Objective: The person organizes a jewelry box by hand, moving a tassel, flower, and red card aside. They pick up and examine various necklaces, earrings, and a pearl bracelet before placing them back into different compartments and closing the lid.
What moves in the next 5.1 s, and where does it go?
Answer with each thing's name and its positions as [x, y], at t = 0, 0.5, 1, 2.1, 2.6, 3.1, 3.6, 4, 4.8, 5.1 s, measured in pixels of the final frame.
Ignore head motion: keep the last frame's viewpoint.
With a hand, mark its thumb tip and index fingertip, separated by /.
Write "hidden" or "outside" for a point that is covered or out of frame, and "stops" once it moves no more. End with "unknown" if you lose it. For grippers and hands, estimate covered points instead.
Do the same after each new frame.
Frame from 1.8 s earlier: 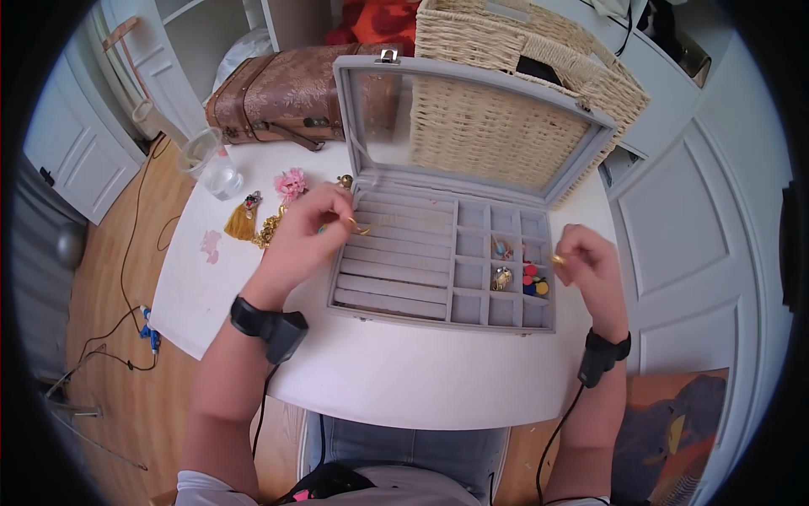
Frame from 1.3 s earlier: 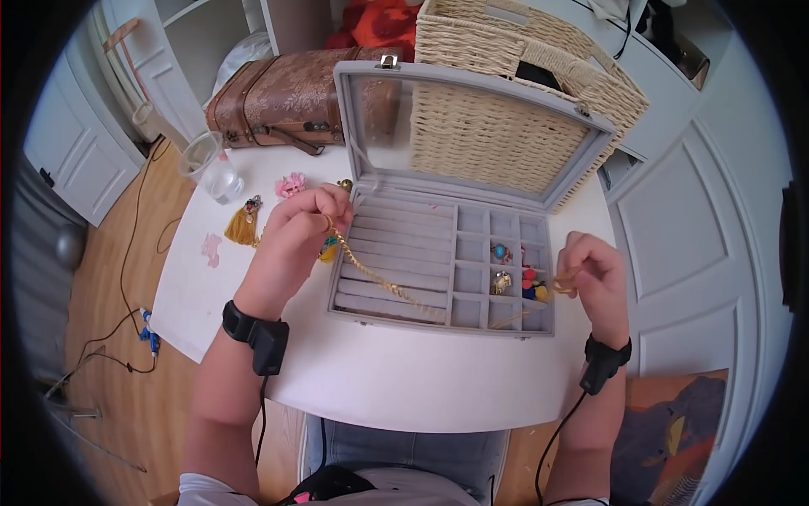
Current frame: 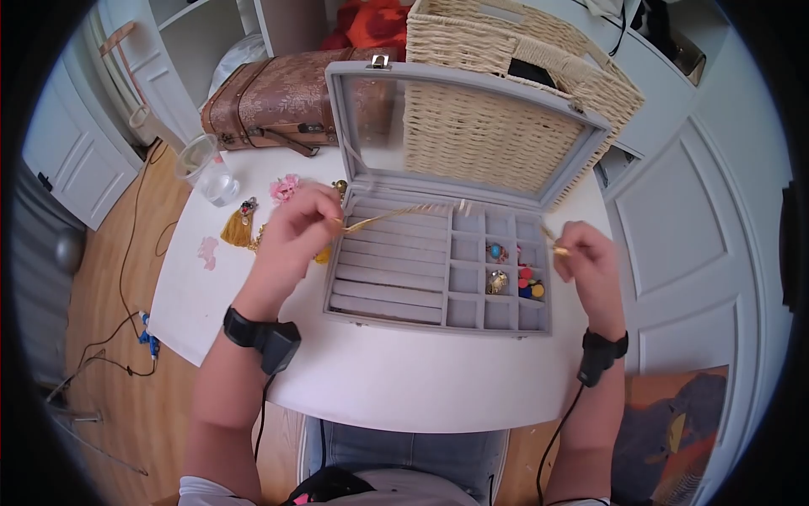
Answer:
gold chain necklace: [455, 207] [440, 295] [450, 202] [437, 269] [441, 262] [440, 255] [444, 255] [434, 292] [451, 205] [449, 202]
left hand: [331, 225]/[328, 223] [333, 228]/[328, 226] [340, 238]/[338, 236] [332, 226]/[329, 223] [342, 233]/[335, 231] [333, 227]/[328, 224] [340, 255]/[332, 255] [344, 238]/[338, 240] [335, 233]/[329, 235] [337, 236]/[330, 235]
right hand: [559, 255]/[564, 254] [554, 264]/[561, 263] [553, 254]/[558, 250] [555, 254]/[560, 256] [547, 266]/[551, 266] [538, 268]/[543, 270] [544, 287]/[551, 285] [537, 284]/[541, 285] [550, 266]/[556, 264] [549, 265]/[557, 260]

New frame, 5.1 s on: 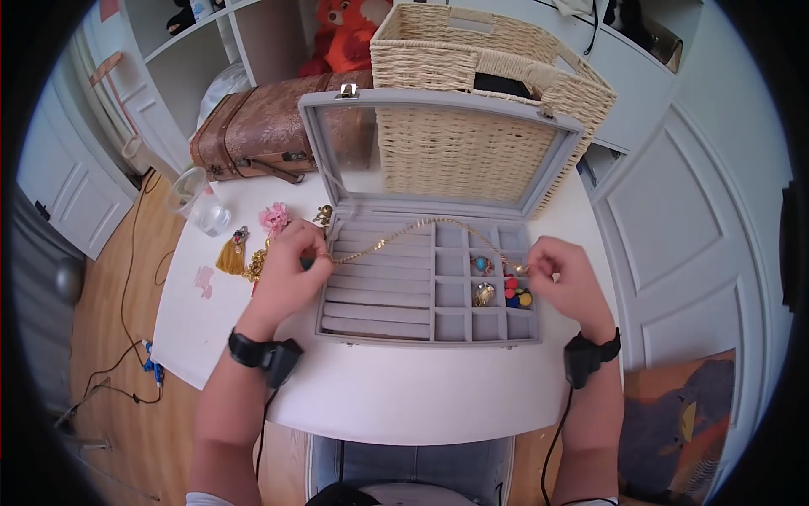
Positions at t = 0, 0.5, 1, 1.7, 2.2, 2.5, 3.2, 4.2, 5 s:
gold chain necklace: [427, 220] [430, 262] [428, 325] [432, 246] [421, 291] [417, 311] [437, 308] [423, 312] [413, 306]
left hand: [324, 260]/[317, 260] [329, 262]/[323, 261] [324, 264]/[321, 265] [329, 270]/[324, 267] [330, 263]/[326, 259] [327, 257]/[320, 256] [337, 267]/[335, 263] [334, 266]/[330, 261] [330, 253]/[326, 252]
right hand: [533, 272]/[540, 267] [530, 278]/[537, 277] [530, 293]/[536, 292] [529, 281]/[534, 279] [522, 275]/[525, 274] [520, 275]/[526, 274] [527, 264]/[538, 262] [511, 292]/[517, 285] [527, 294]/[535, 288]

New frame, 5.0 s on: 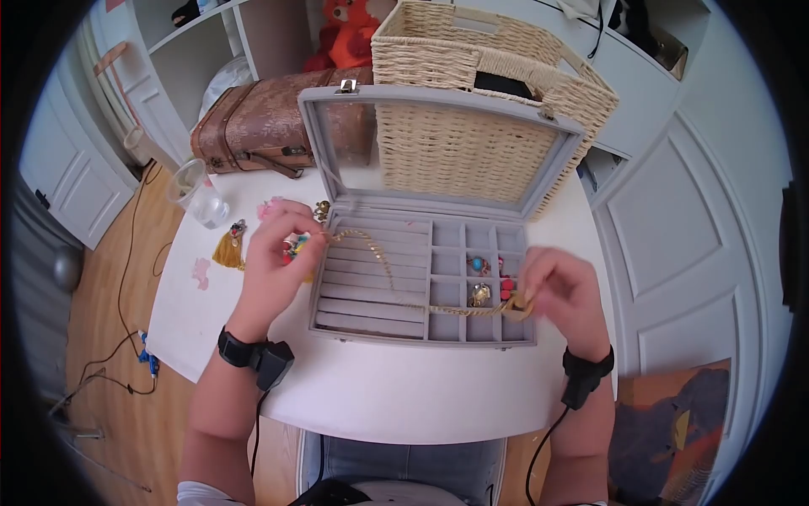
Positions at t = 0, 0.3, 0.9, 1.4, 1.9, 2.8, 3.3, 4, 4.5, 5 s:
gold chain necklace: [407, 304] [404, 323] [396, 331] [425, 219] [435, 272] [426, 220] [415, 304] [426, 219] [414, 306] [400, 334]
right hand: [522, 295]/[529, 289] [506, 325]/[516, 320] [497, 342]/[502, 337] [505, 300]/[516, 297] [511, 304]/[521, 297] [514, 284]/[523, 279] [516, 294]/[525, 291] [518, 282]/[525, 279] [527, 295]/[534, 290] [515, 314]/[524, 310]

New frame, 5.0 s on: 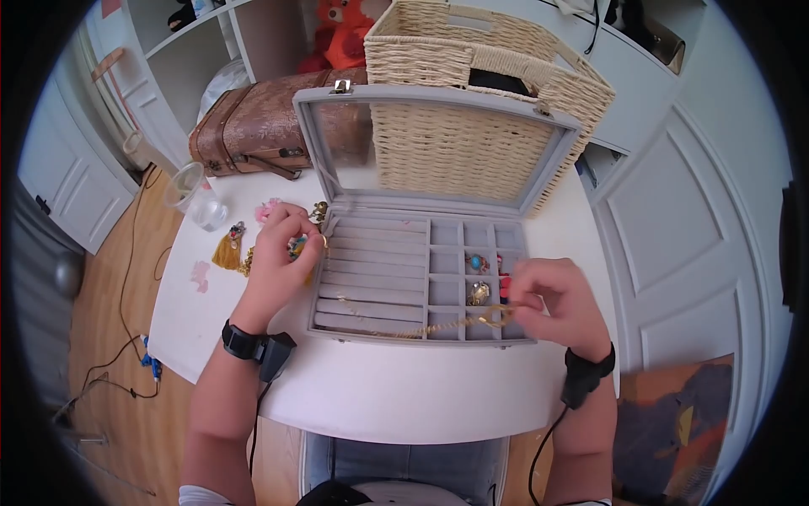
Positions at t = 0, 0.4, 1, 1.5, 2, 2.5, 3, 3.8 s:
gold chain necklace: [398, 334] [420, 270] [417, 270] [398, 340] [411, 267] [415, 265] [401, 332] [396, 334]
right hand: [514, 311]/[522, 308] [515, 289]/[523, 285] [514, 283]/[523, 280] [523, 315]/[532, 306] [511, 306]/[518, 301] [510, 301]/[521, 296] [520, 309]/[530, 299] [511, 313]/[518, 306]

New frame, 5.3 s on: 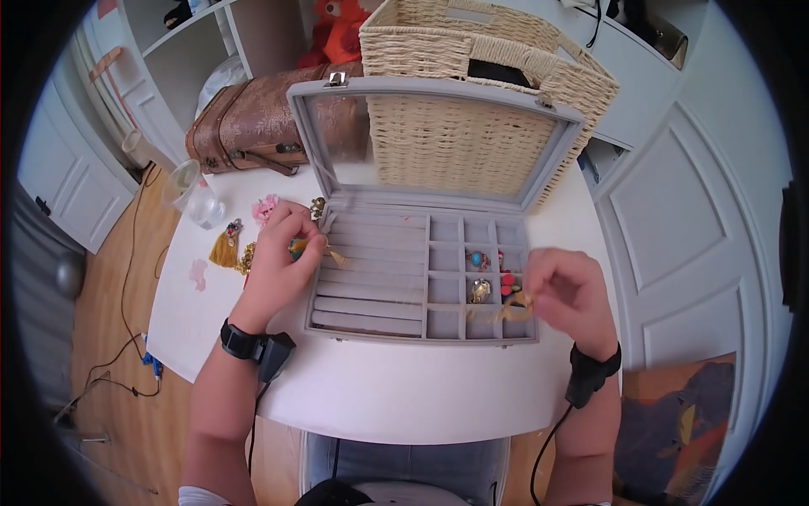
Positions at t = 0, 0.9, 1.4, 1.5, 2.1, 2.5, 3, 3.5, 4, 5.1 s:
gold chain necklace: [415, 301] [420, 250] [414, 313] [418, 228] [409, 254] [422, 301] [407, 327] [405, 296] [414, 319] [398, 291]
left hand: [319, 241]/[311, 243] [315, 238]/[306, 242] [314, 239]/[307, 238] [313, 238]/[305, 238] [313, 239]/[307, 240] [316, 241]/[309, 241] [315, 239]/[308, 240] [316, 237]/[309, 235] [380, 290]/[371, 287] [399, 325]/[398, 305]
right hand: [528, 301]/[538, 295] [521, 296]/[530, 287] [525, 310]/[530, 301] [517, 286]/[525, 278] [517, 294]/[527, 289] [528, 300]/[537, 292] [534, 309]/[540, 298] [508, 281]/[514, 276] [466, 308]/[470, 296] [413, 330]/[412, 307]

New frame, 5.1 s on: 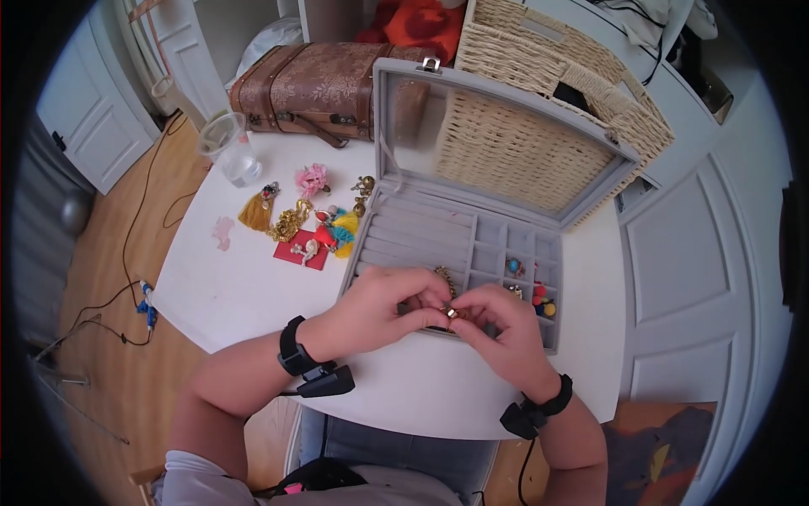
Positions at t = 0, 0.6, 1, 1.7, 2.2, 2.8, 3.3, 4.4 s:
gold chain necklace: [445, 286] [443, 286] [450, 320] [471, 272] [463, 276] [451, 339] [453, 333] [446, 324]
left hand: [441, 320]/[443, 300] [441, 323]/[444, 306] [458, 339]/[462, 298] [411, 271]/[420, 264] [400, 258]/[408, 250] [441, 326]/[455, 318] [439, 337]/[447, 330] [446, 341]/[445, 314]
right hand: [451, 326]/[455, 304] [451, 326]/[452, 313] [462, 331]/[466, 324] [527, 283]/[528, 280] [512, 295]/[521, 287] [462, 330]/[465, 317] [462, 327]/[473, 314] [458, 325]/[483, 324]

